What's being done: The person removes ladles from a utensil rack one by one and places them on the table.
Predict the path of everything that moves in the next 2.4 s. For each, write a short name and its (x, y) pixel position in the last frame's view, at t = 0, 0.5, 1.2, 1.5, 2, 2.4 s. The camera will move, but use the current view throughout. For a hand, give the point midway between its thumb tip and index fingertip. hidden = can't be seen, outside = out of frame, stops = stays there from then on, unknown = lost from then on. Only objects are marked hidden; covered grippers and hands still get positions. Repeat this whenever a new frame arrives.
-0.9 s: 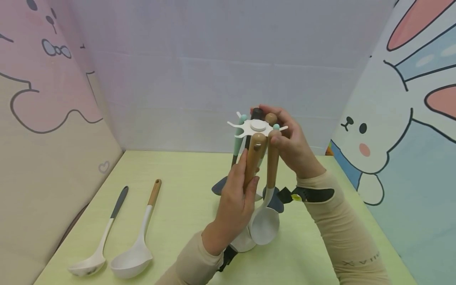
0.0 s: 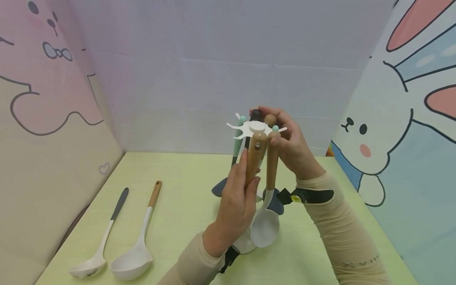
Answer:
white ladle with wooden handle: (249, 180) (249, 181) (243, 187) (234, 187) (213, 184) hidden
left hand: (252, 165) (253, 166) (246, 168) (236, 167) (214, 162) unknown

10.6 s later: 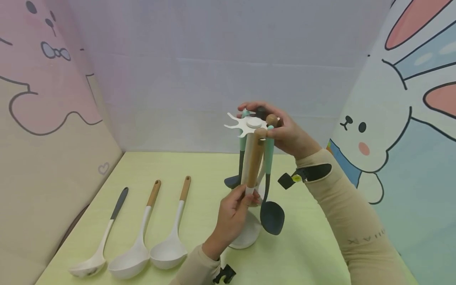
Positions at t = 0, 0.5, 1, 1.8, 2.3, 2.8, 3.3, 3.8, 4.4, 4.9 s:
wide white ladle with wooden handle: (249, 191) (244, 190) (243, 190) (238, 191) (225, 188) (215, 185) (208, 184) (207, 191) (208, 203) (210, 209)
left hand: (255, 193) (250, 191) (249, 192) (245, 192) (231, 188) (220, 184) (214, 181) (211, 182) (212, 192) (213, 198)

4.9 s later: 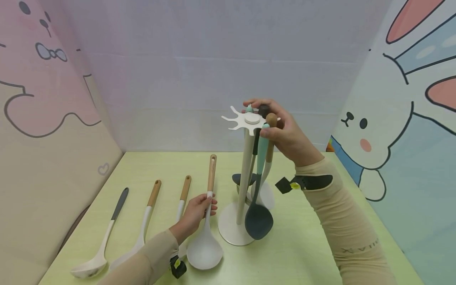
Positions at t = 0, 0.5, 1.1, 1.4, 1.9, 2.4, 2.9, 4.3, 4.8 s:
left hand: (212, 198) (212, 199) (213, 200) (212, 203) (212, 204) (208, 201) (203, 169) (251, 128) (246, 127)
right hand: (254, 120) (254, 119) (254, 119) (254, 119) (255, 119) (255, 119) (255, 116) (252, 187) (247, 194)

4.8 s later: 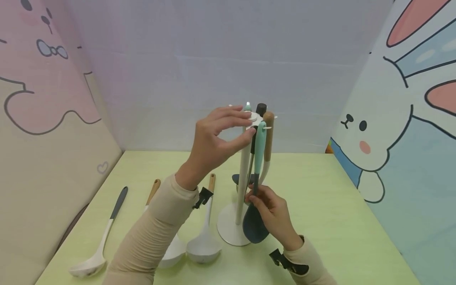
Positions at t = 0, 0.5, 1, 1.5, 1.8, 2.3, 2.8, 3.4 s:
dark ladle with mint handle: (256, 182) (252, 184) (249, 186) (249, 186) (253, 186) (273, 187) (293, 183) (281, 193)
white rotating utensil rack: (243, 179) (240, 180) (236, 180) (233, 180) stops
left hand: (250, 127) (242, 127) (233, 126) (226, 124) (224, 124) stops
right hand: (248, 194) (246, 198) (242, 201) (241, 201) (245, 202) (263, 200) (283, 192) (274, 199)

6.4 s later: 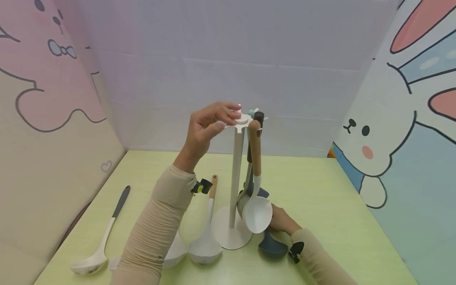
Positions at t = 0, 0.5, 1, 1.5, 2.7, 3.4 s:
small white ladle with wooden handle: (257, 178) (257, 178) (257, 178) (256, 178) (253, 177) (273, 177)
left hand: (227, 125) (226, 125) (230, 119) (237, 120) (234, 124) (231, 122)
right hand: (261, 214) (274, 208) (279, 181) (250, 192) (247, 191) (263, 192)

